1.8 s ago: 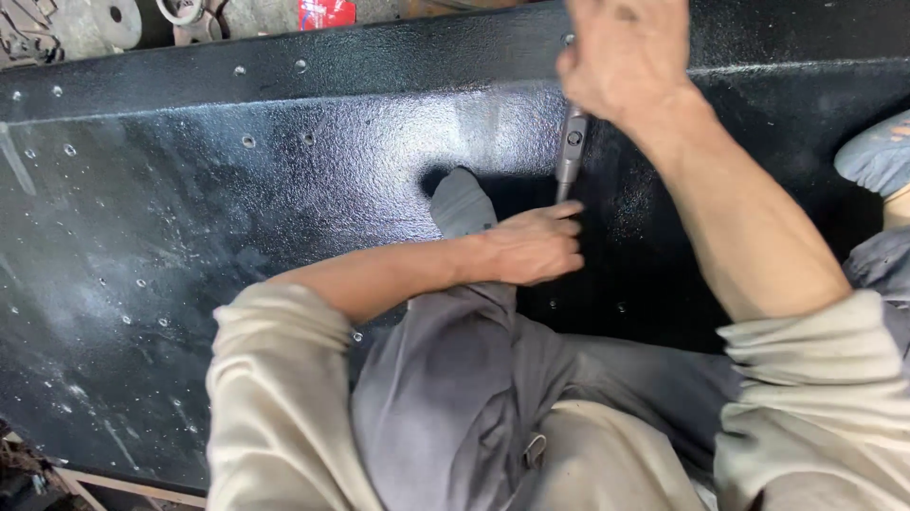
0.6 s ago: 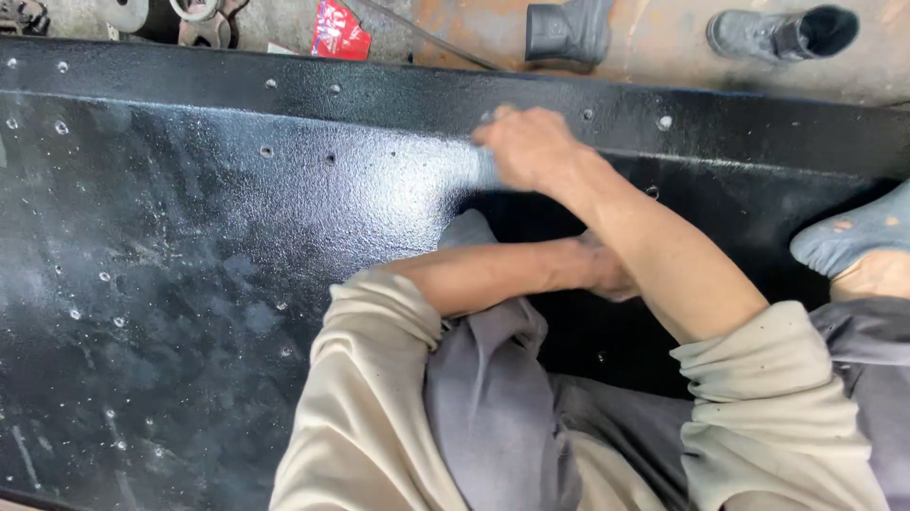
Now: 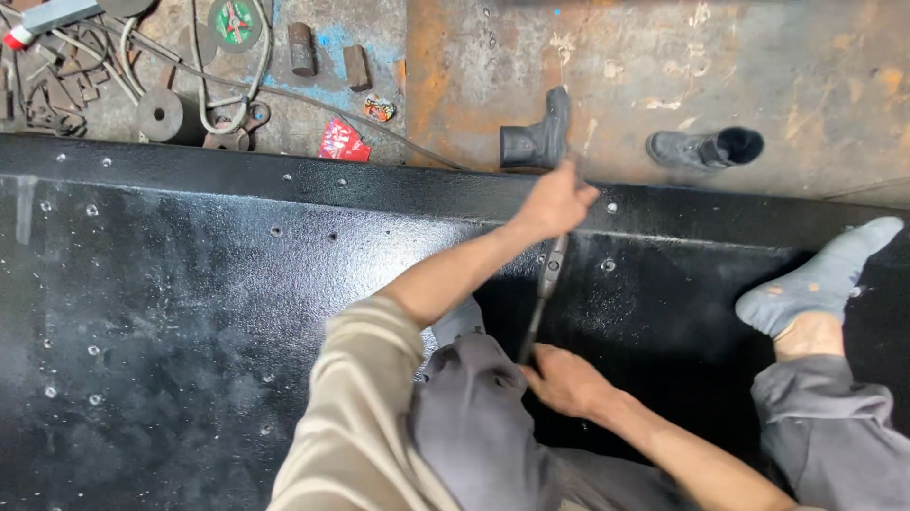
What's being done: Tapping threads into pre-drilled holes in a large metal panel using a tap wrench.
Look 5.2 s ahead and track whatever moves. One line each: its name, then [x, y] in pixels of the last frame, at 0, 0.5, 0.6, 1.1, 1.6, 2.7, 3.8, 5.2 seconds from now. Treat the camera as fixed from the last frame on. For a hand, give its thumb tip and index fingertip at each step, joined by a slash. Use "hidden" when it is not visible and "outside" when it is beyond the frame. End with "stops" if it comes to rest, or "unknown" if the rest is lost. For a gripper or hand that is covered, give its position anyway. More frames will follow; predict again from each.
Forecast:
left hand: [592, 198]/[572, 164] [497, 357]/[522, 344] [469, 316]/[490, 290] [652, 328]/[634, 301] [475, 224]/[477, 215] [671, 276]/[639, 261] [509, 173]/[538, 162] [553, 236]/[555, 218]
right hand: [531, 368]/[547, 365] [545, 227]/[558, 211] [574, 232]/[600, 237] [552, 302]/[549, 293] [568, 301]/[606, 301] [504, 374]/[499, 358] [552, 305]/[565, 317] [518, 373]/[520, 365]

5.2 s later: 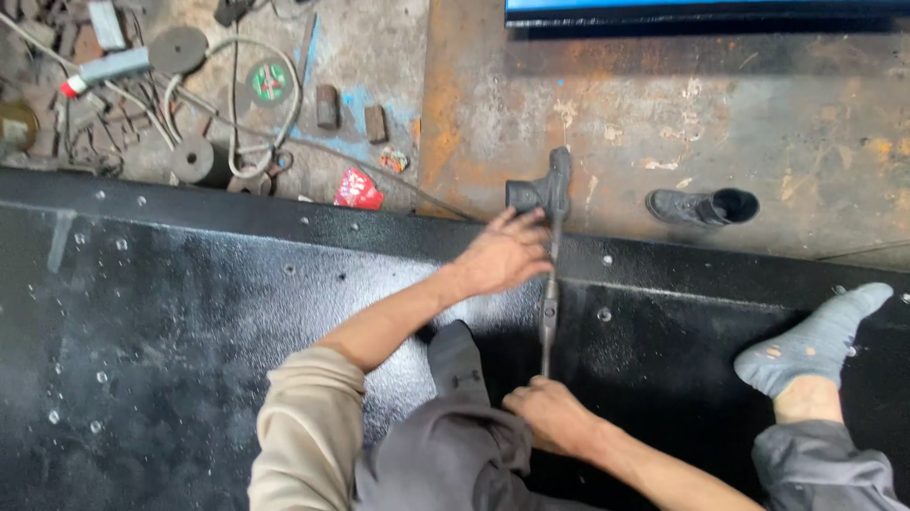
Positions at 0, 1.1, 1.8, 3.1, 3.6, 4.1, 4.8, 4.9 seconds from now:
left hand: [548, 291]/[551, 274] [542, 330]/[520, 320] [557, 372]/[535, 354] [526, 302]/[564, 269] [526, 337]/[515, 320] [555, 337]/[571, 284] [556, 300]/[588, 273] [550, 310]/[579, 276]
right hand: [516, 426]/[519, 418] [580, 361]/[603, 347] [556, 319]/[576, 291] [557, 328]/[545, 312] [559, 365]/[559, 346] [579, 307]/[575, 284] [548, 337]/[527, 298] [548, 352]/[520, 320]

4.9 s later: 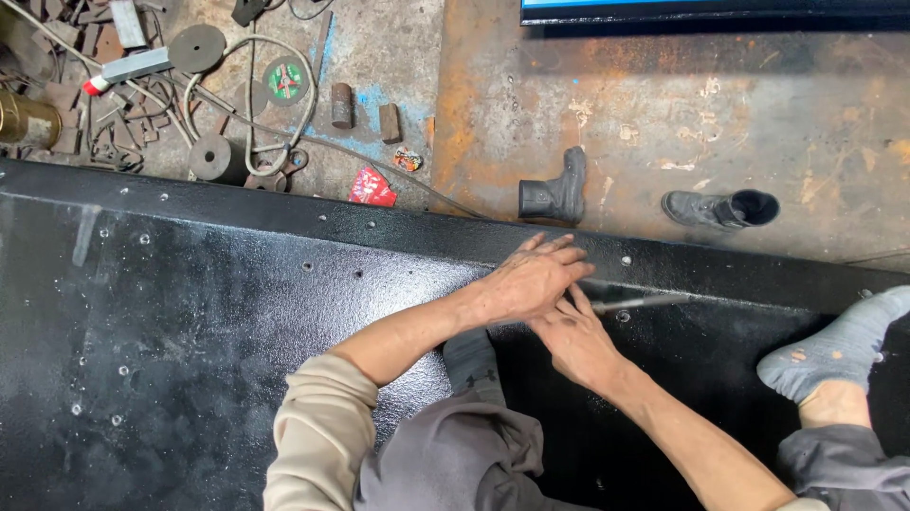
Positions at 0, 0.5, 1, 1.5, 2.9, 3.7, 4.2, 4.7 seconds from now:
steel tap wrench with tap: [572, 311] [567, 317] [571, 319] [568, 319] [666, 296] [647, 329] [646, 373] [644, 421]
left hand: [564, 301]/[595, 267] [558, 322]/[578, 297] [558, 333]/[566, 301] [567, 348]/[550, 328] [436, 395]/[427, 363] [401, 410]/[392, 382] [371, 397]/[364, 374] [393, 375]/[386, 358]
right hand: [560, 343]/[532, 310] [574, 380]/[560, 363] [576, 357]/[586, 356] [558, 302]/[567, 310] [588, 264]/[598, 265] [634, 342]/[646, 333] unknown

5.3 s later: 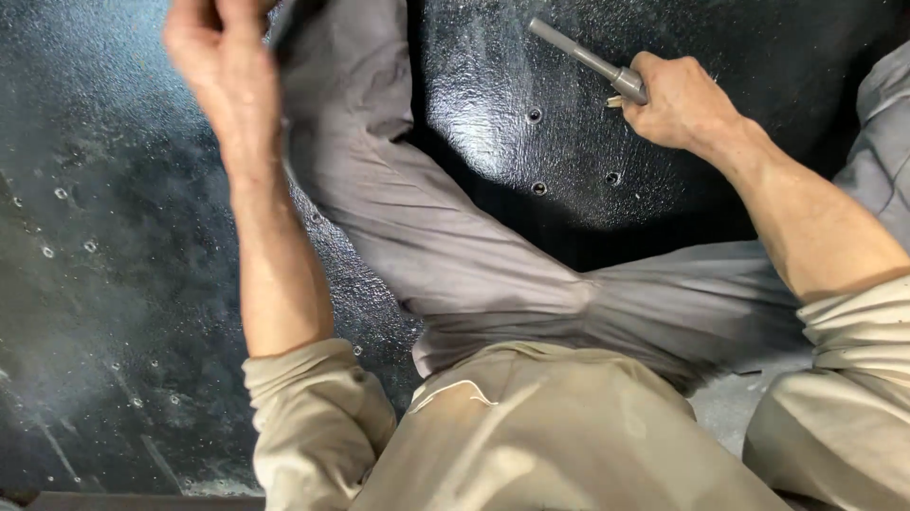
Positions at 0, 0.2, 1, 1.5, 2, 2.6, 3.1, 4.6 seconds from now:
steel tap wrench with tap: [648, 95] [636, 99] [651, 101] [637, 85] [639, 107] [660, 90] [640, 106] [629, 111]
left hand: outside outside/[433, 3] [635, 177]/[650, 185] [629, 169]/[648, 183] [524, 124]/[526, 114] [651, 195]/[655, 203] [628, 193]/[632, 207] [576, 186]/[579, 182]
right hand: [626, 102]/[636, 93] [630, 106]/[629, 96] [618, 95]/[632, 94] [630, 104]/[592, 85] [636, 112]/[635, 108] [609, 78]/[618, 83] [630, 86]/[602, 76] [631, 106]/[621, 102]

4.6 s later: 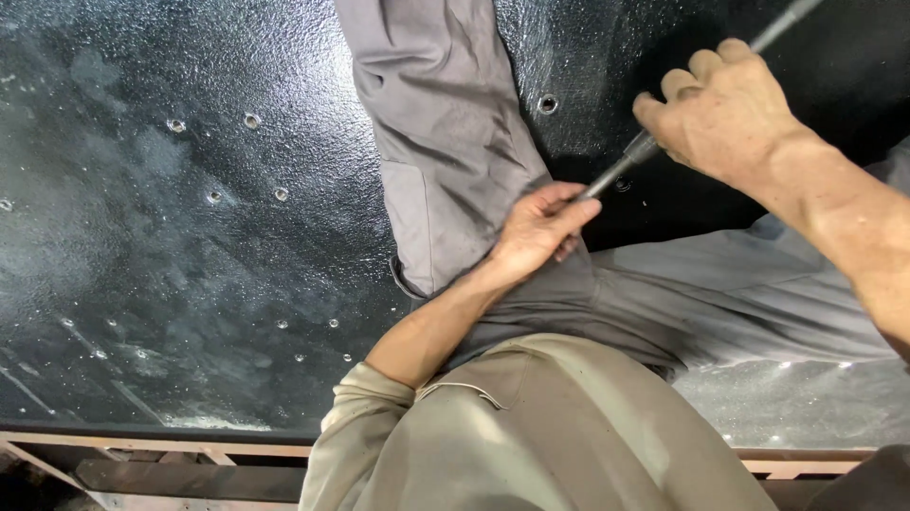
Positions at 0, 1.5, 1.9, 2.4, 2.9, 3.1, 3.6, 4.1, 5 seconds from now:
steel tap wrench with tap: [665, 128] hidden [684, 130] [674, 130] [671, 122] [676, 123] [687, 124] [700, 125] [670, 123]
right hand: [670, 126]/[659, 115] [591, 260]/[596, 232] [742, 121]/[766, 69] [644, 264]/[651, 244] [730, 130]/[748, 135] [626, 255]/[640, 228] [746, 125]/[778, 114] [722, 140]/[730, 116] [623, 226]/[641, 236]

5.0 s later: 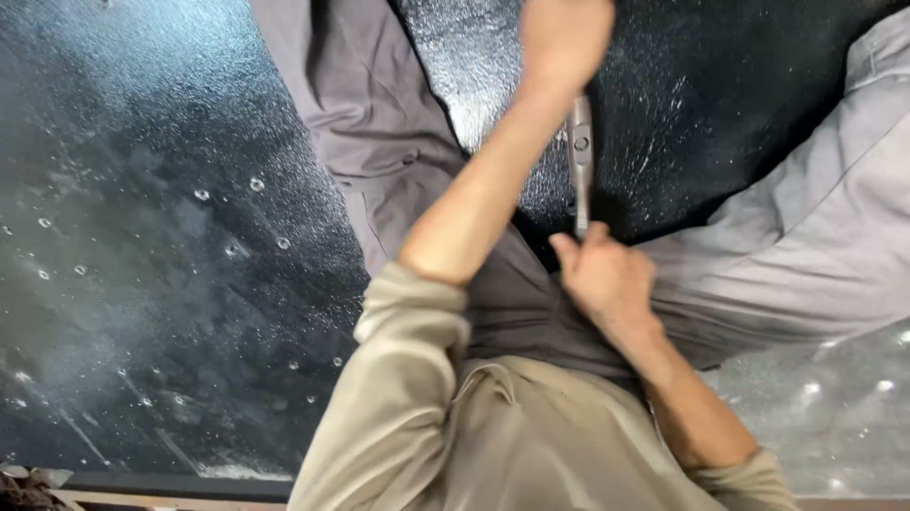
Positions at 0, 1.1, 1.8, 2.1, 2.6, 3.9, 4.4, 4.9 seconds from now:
steel tap wrench with tap: [580, 143] [576, 142] [566, 149] [559, 143] [556, 156] [569, 157] [563, 162] [577, 143]
left hand: outside [505, 213]/[510, 210] outside [746, 186]/[709, 169] [724, 227]/[695, 216] [423, 132]/[449, 130] [805, 116]/[755, 107] [472, 154]/[482, 158]
right hand: [562, 239]/[585, 248] [707, 80]/[716, 90] [573, 230]/[593, 246] [448, 146]/[446, 164] [471, 138]/[479, 101] [607, 154]/[645, 159] [448, 194]/[446, 206] [621, 66]/[662, 81]

